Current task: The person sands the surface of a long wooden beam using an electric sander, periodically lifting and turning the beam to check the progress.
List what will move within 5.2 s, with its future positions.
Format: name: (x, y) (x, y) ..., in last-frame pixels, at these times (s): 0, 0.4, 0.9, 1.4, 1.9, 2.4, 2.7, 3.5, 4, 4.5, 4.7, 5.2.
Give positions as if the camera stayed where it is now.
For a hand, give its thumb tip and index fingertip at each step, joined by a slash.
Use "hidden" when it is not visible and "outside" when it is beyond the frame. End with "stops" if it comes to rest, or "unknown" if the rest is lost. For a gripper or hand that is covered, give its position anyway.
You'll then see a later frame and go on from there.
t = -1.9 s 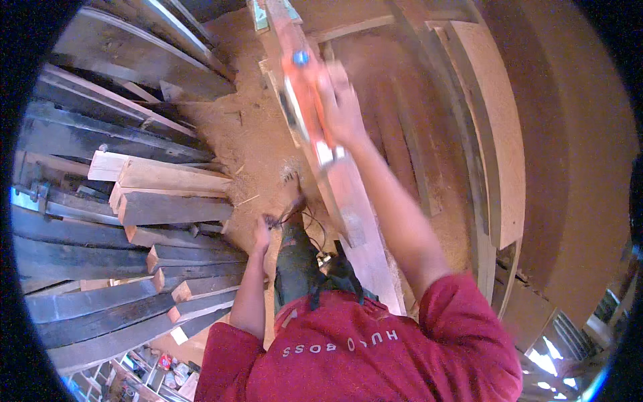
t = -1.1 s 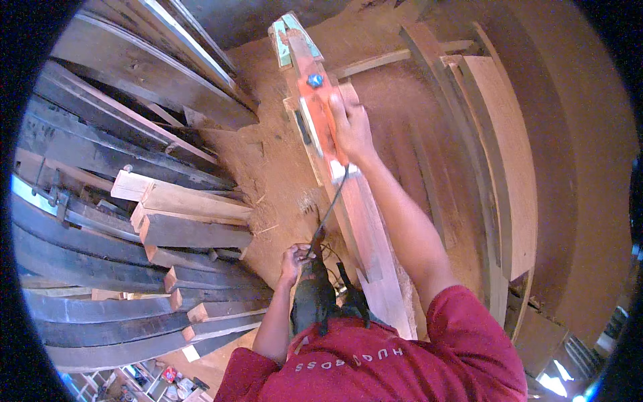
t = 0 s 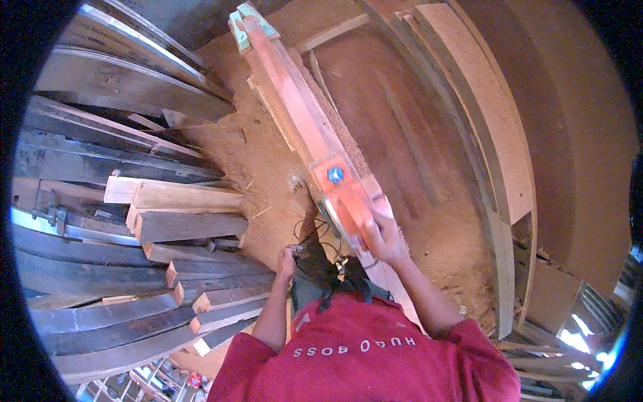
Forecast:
orange electric planer (sander): (348, 206) (285, 77) (281, 67) (372, 239) (298, 95) (263, 28) (291, 108) (335, 167) (268, 46) (270, 42) (298, 98) (400, 275)
long reddish wooden beam: (306, 126) (306, 126) (306, 126) (306, 126) (306, 126) (306, 126) (306, 126) (306, 126) (306, 126) (306, 126) (306, 126) (348, 180)
black power cord: (320, 246) (304, 192) (292, 176) (318, 276) (309, 211) (278, 143) (299, 211) (317, 252) (290, 162) (281, 153) (305, 199) (347, 262)
left hand: (291, 247)/(300, 247) (275, 219)/(289, 217) (257, 207)/(275, 202) (292, 243)/(305, 244) (272, 215)/(287, 215) (253, 176)/(269, 170) (265, 220)/(279, 218) (277, 230)/(291, 230) (260, 189)/(275, 190) (252, 188)/(266, 182) (271, 217)/(285, 216) (358, 224)/(336, 201)
right hand: (368, 218)/(363, 226) (291, 58)/(299, 71) (279, 39)/(286, 49) (387, 256)/(381, 260) (304, 82)/(312, 97) outside/(268, 11) (300, 87)/(302, 82) (345, 170)/(343, 177) (272, 25)/(277, 38) (266, 15)/(272, 23) (297, 76)/(303, 85) (416, 291)/(409, 284)

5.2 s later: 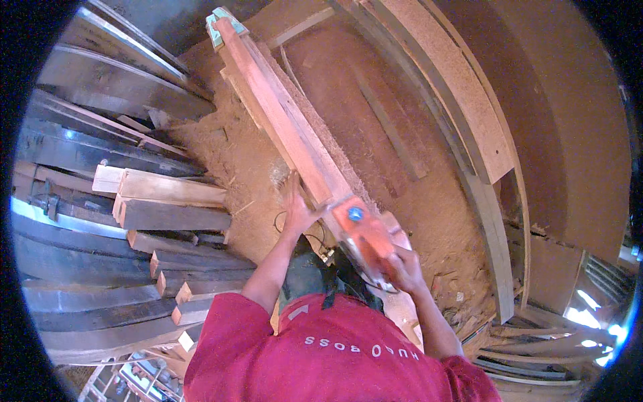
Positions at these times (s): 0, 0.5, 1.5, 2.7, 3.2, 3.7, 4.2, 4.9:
orange electric planer (sander): (369, 239) (436, 236) (404, 216) (235, 38) (320, 177) (244, 74) (238, 39) (320, 182)
long reddish wooden beam: (287, 126) (256, 77) (276, 122) (268, 98) stops
black power cord: (318, 237) (378, 283) (371, 276) (303, 148) (296, 200) (290, 163) (275, 130) (295, 211)
left hand: (325, 197)/(300, 175) (307, 123)/(256, 101) (334, 193)/(306, 175) (234, 214)/(239, 217) (245, 221)/(249, 226) (232, 215)/(239, 219) (225, 219)/(234, 222) (247, 226)/(254, 233)
right hand: (387, 253)/(381, 250) (445, 251)/(446, 246) (439, 227)/(419, 238) (233, 15)/(241, 20) (329, 186)/(329, 193) (255, 61)/(264, 75) (237, 17)/(244, 26) (336, 198)/(335, 207)

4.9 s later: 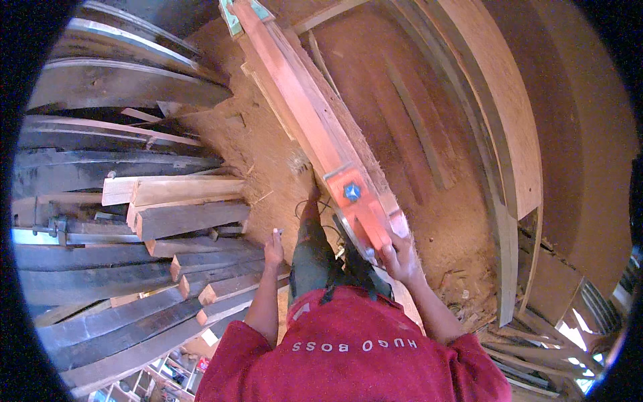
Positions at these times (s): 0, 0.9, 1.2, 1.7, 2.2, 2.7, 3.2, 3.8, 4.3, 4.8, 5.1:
orange electric planer (sander): (366, 218) (238, 8) (259, 39) (375, 247) (348, 186) (277, 61) (242, 6) (293, 92) (400, 269) (464, 281) (473, 284)
long reddish wooden beam: (301, 111) (301, 111) (301, 111) (301, 111) (301, 111) (301, 111) (301, 111) (301, 111) (301, 111) (332, 166) (324, 186)
black power cord: (330, 229) (280, 105) (292, 136) (347, 261) (334, 233) (333, 161) (277, 89) (319, 179) (362, 263) (415, 317) (419, 317)
left hand: (273, 230)/(279, 235) (242, 208)/(249, 210) (251, 227)/(259, 230) (286, 246)/(287, 246) (268, 235)/(273, 237) (241, 203)/(250, 207) (237, 195)/(246, 199) (256, 227)/(264, 228) (328, 201)/(320, 190) (363, 242)/(348, 216) (316, 323)/(352, 278)
right hand: (384, 242)/(377, 242) outside (259, 9)/(267, 21) (390, 267)/(386, 252) (367, 199)/(363, 208) (288, 54)/(292, 70) outside (289, 69)/(293, 74) (414, 284)/(407, 278) (482, 292)/(469, 289) (494, 294)/(479, 288)

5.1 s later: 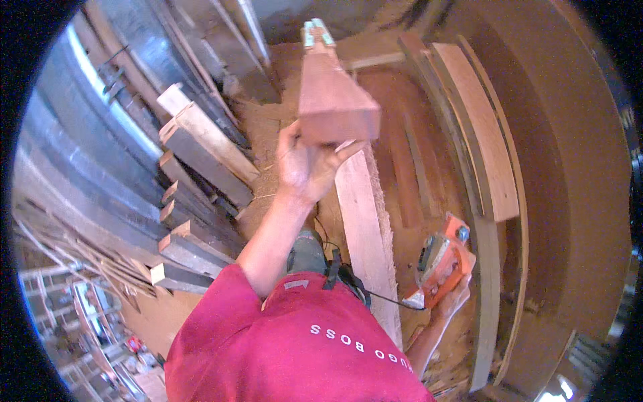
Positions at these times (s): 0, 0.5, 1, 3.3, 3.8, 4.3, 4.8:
orange electric planer (sander): (445, 264) (452, 262) (449, 261) (414, 230) (346, 194) (331, 140) (311, 75)
long reddish wooden beam: (332, 95) (348, 84) (353, 84) (337, 137) stops
black power cord: (382, 297) (380, 294) (377, 294) (367, 280) (316, 208) (313, 206) (324, 177)
left hand: (298, 121)/(333, 109) (292, 104)/(324, 88) (287, 105)/(325, 86) (322, 182)/(322, 183) (288, 226)/(289, 232) (309, 200)/(310, 200) (322, 196)/(320, 187)
right hand: (469, 275)/(452, 273) (480, 268)/(468, 257) (484, 270)/(469, 252) (434, 241)/(424, 242) (353, 207)/(355, 201) (334, 146)/(337, 146) (314, 68)/(319, 80)

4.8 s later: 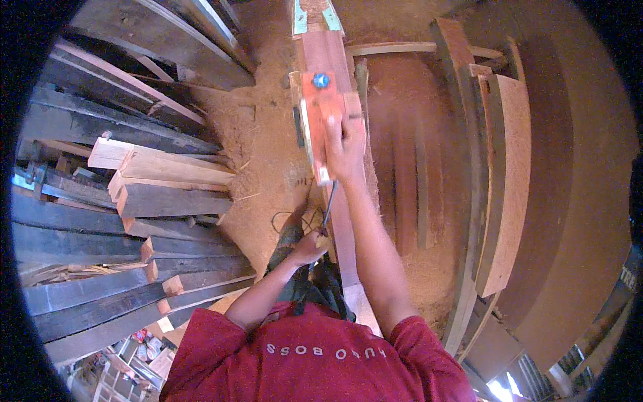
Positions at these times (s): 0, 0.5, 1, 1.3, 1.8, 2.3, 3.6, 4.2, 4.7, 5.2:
orange electric planer (sander): (323, 123) (349, 174) (354, 291) (352, 252) (347, 167) (331, 103) (352, 286) (344, 157) (331, 56) (363, 232)
black power cord: (327, 219) (293, 232) (295, 296) (285, 276) (298, 238) (298, 203) (294, 294) (299, 233) (294, 172) (278, 259)
left hand: (325, 247)/(322, 230) (256, 232)/(267, 237) (284, 268)/(284, 274) (270, 252)/(272, 261) (260, 220)/(266, 232) (264, 209)/(273, 218) (281, 269)/(280, 269) (258, 224)/(266, 236) (262, 197)/(275, 199) (257, 246)/(263, 255)
right hand: (331, 117)/(334, 128) (361, 169)/(358, 161) (361, 314)/(357, 310) (357, 272)/(355, 263) (349, 179)/(346, 172) (343, 101)/(342, 100) (359, 308)/(357, 297) (351, 164)/(346, 164) (342, 29)/(342, 37) (377, 240)/(375, 223)

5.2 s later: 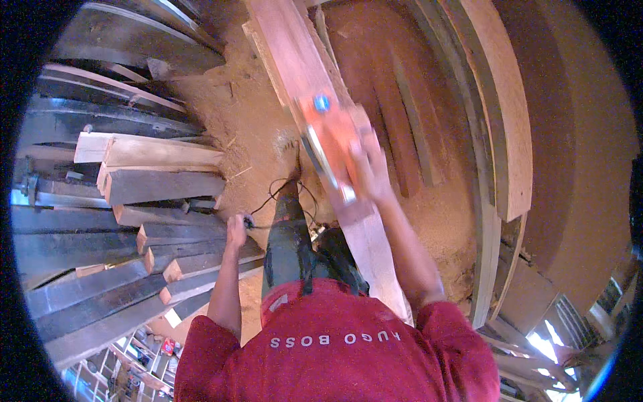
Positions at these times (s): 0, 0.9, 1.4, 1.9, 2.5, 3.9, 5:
orange electric planer (sander): (334, 146) (329, 112) (293, 30) outside (411, 173) (464, 315) (460, 311)
long reddish wooden beam: (306, 85) (306, 85) (306, 85) (306, 85) (310, 93) (330, 311) (399, 319)
black power cord: (267, 223) (280, 215) (276, 168) (264, 119) (359, 231) (413, 332) (411, 328)
left hand: (241, 213)/(251, 223) (234, 197)/(248, 208) (230, 176)/(247, 184) (234, 152)/(250, 157) (308, 49)/(262, 39) (315, 328)/(376, 306) (372, 357)/(416, 330)
right hand: (350, 148)/(347, 136) (340, 127)/(339, 118) (293, 29)/(301, 25) outside (450, 181)/(430, 181) (486, 323)/(484, 307) (487, 319)/(483, 302)

